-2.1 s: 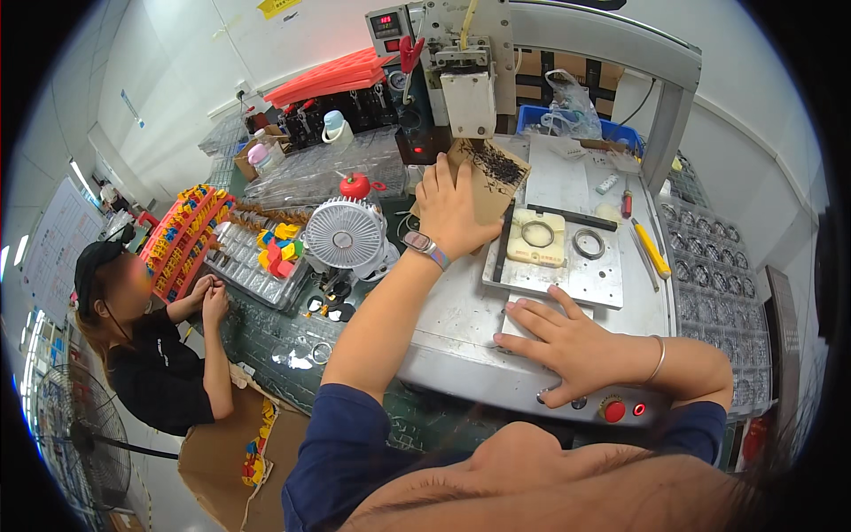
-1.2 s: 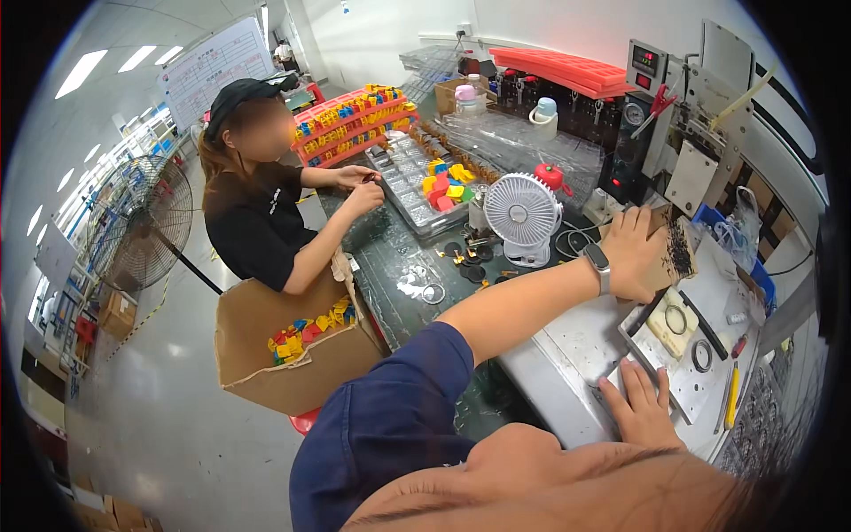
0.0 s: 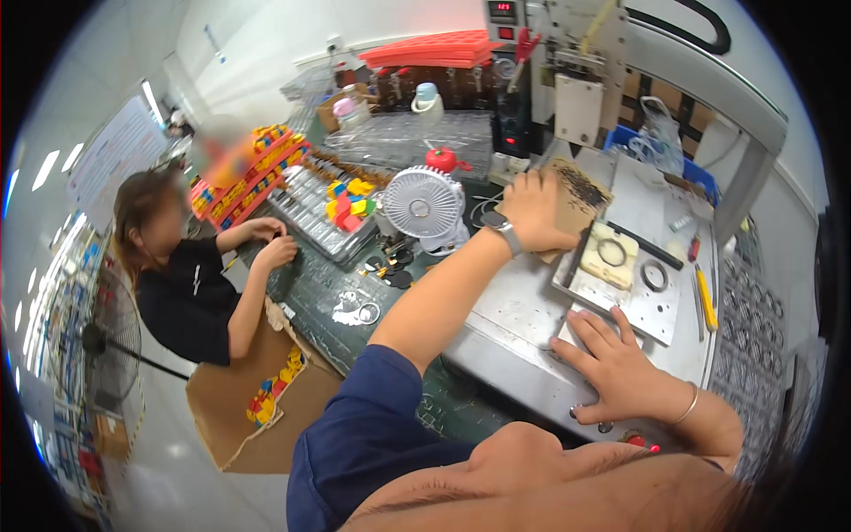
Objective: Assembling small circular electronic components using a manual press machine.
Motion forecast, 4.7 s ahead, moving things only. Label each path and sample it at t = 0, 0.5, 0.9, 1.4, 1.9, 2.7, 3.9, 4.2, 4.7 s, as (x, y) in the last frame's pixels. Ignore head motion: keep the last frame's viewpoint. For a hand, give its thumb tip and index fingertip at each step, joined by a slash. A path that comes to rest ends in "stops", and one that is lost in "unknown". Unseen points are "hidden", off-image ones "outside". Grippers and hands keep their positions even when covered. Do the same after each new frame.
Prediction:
stained cardboard piece: (569, 203) (586, 207) (597, 200) (574, 209) (554, 235) (562, 229) (567, 225) stops
dark metal ring: (654, 275) (654, 275) (654, 275) (654, 275) (654, 275) (656, 235) (655, 246) stops
left hand: (568, 240)/(547, 174) (566, 242)/(543, 171) (566, 239)/(546, 157) (557, 237)/(530, 161) (567, 251)/(532, 187) (565, 256)/(530, 187) (556, 246)/(523, 203) (555, 246)/(522, 210) (555, 247)/(523, 211)

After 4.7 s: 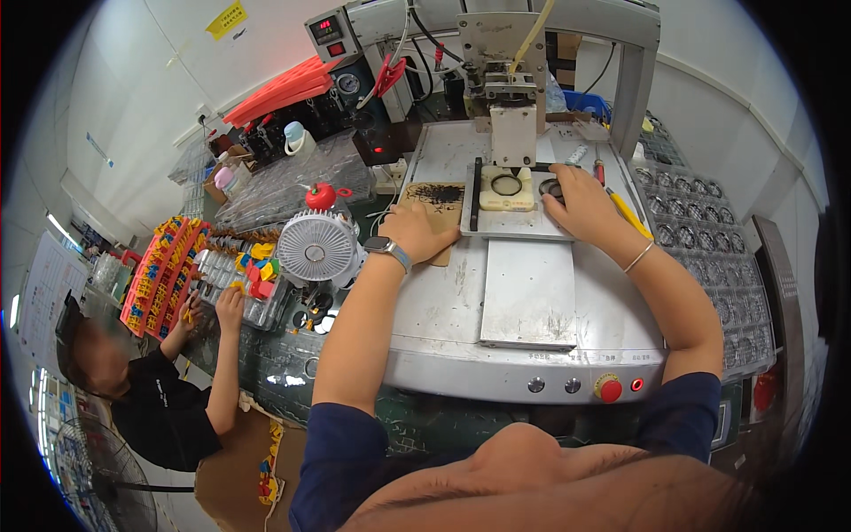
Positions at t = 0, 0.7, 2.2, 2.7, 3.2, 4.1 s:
dark metal ring: (507, 185) (507, 185) (507, 185) (512, 196) (434, 280) (338, 381)
dark metal ring: (552, 190) (553, 178) (548, 189) (546, 178) (516, 201) hidden
left hand: (454, 233)/(412, 212) (458, 233)/(411, 214) (446, 208)/(432, 195) (519, 220)/(492, 191) (469, 228)/(413, 171) (349, 379)/(318, 366)
right hand: (549, 197)/(554, 169) (549, 185)/(554, 159) (545, 197)/(550, 166) (537, 191)/(550, 158) (513, 212)/(517, 175) (486, 255)/(495, 214)

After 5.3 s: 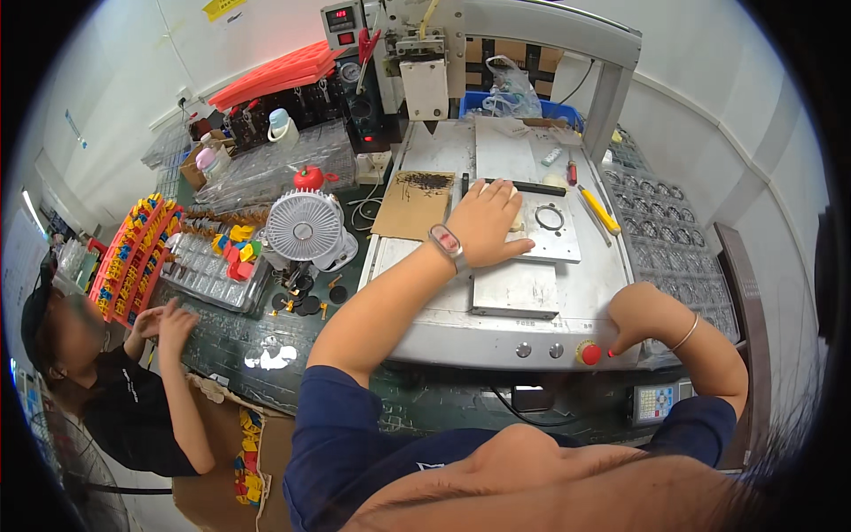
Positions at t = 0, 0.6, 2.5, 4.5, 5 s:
dark metal ring: (549, 217) (533, 176) (528, 185) stops
left hand: (527, 243)/(514, 194) (532, 338)/(558, 276) unknown
right hand: (616, 355)/(625, 330) (525, 185)/(525, 175) stops

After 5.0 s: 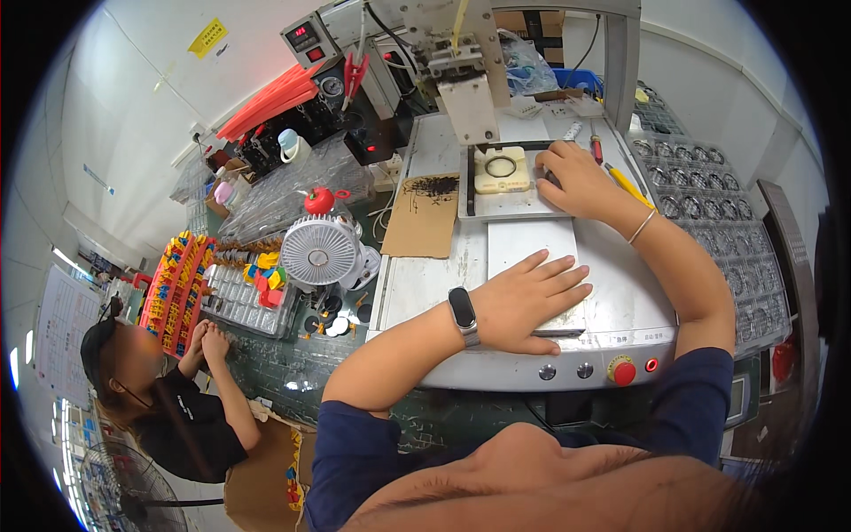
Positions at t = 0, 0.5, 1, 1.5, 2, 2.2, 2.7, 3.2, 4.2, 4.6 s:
dark metal ring: (500, 168) (500, 168) (409, 304) (352, 387) (383, 381) (364, 379) hidden hidden hidden hidden
dark metal ring: (551, 176) (560, 190) (507, 192) hidden hidden hidden (501, 165) stops
stack of dark metal rings: hidden hidden hidden hidden hidden hidden hidden hidden (687, 207) (704, 205)
left hand: (554, 349)/(586, 284) (506, 208)/(481, 167) (478, 200)/(422, 162) (349, 398)/(310, 385) (393, 391)/(361, 372) (373, 381)/(341, 369) (379, 331)/(341, 302) (531, 255)/(503, 195) (544, 275)/(550, 225) (544, 279)/(552, 230)
right hand: (545, 180)/(544, 167) (566, 203)/(552, 173) (501, 198)/(503, 172) (502, 240)/(494, 202) (518, 246)/(487, 201) (517, 242)/(490, 194) (537, 238)/(510, 173) (647, 363)/(663, 338) (682, 206)/(689, 209) (699, 207)/(707, 207)

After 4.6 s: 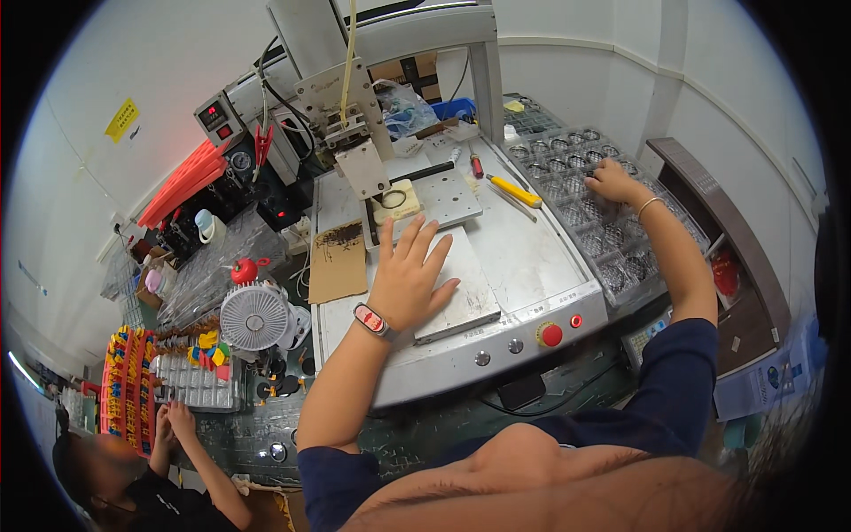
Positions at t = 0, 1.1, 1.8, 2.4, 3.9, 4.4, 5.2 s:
stack of dark metal rings: (590, 178) (629, 170) (617, 158) (607, 138) (393, 256) (411, 253) (453, 216)
left hand: (452, 281)/(446, 239) (455, 283)/(453, 252) (455, 285)/(451, 256) (458, 285)/(456, 258) (367, 222)/(410, 212) (354, 230)/(435, 211) (467, 299)/(497, 302)
right hand: (585, 182)/(595, 179) (624, 174)/(634, 164) (617, 163)/(617, 157) (607, 140)/(611, 142) (416, 279)/(373, 230) (430, 275)/(397, 252) (462, 237)/(445, 211)

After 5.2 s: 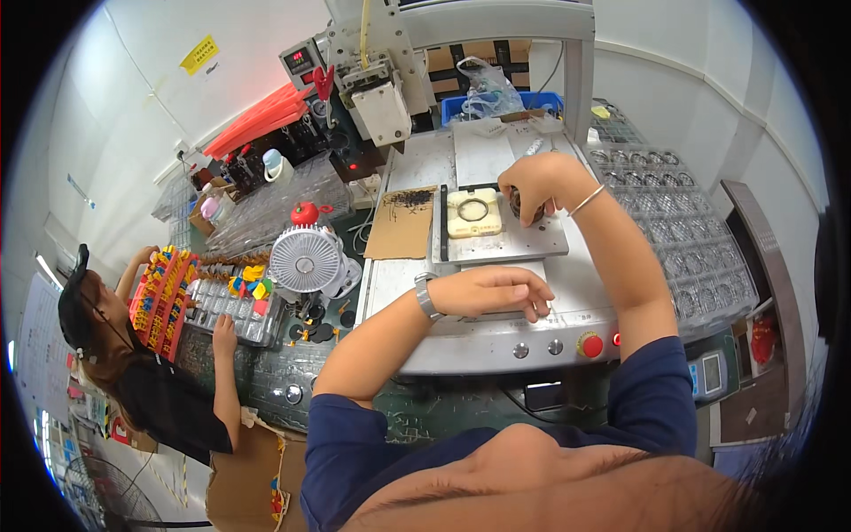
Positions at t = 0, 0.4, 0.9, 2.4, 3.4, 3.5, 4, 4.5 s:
dark metal ring: (472, 209) (472, 209) (406, 241) (292, 390) stops
dark metal ring: hidden (521, 185) (476, 204) hidden (374, 260) stops
left hand: (524, 289)/(550, 299) (486, 219)/(457, 200) (427, 243)/(373, 205) (345, 393)/(311, 388) (339, 404)/(308, 393) (335, 404)/(305, 392) (324, 404)/(299, 395) (313, 388)/(280, 385)
right hand: (530, 228)/(518, 198) (535, 209)/(515, 178) (479, 212)/(471, 184) (444, 262)/(418, 202) (608, 367)/(625, 332) (613, 363)/(628, 331) (321, 349)/(317, 333) (320, 336)/(316, 329)

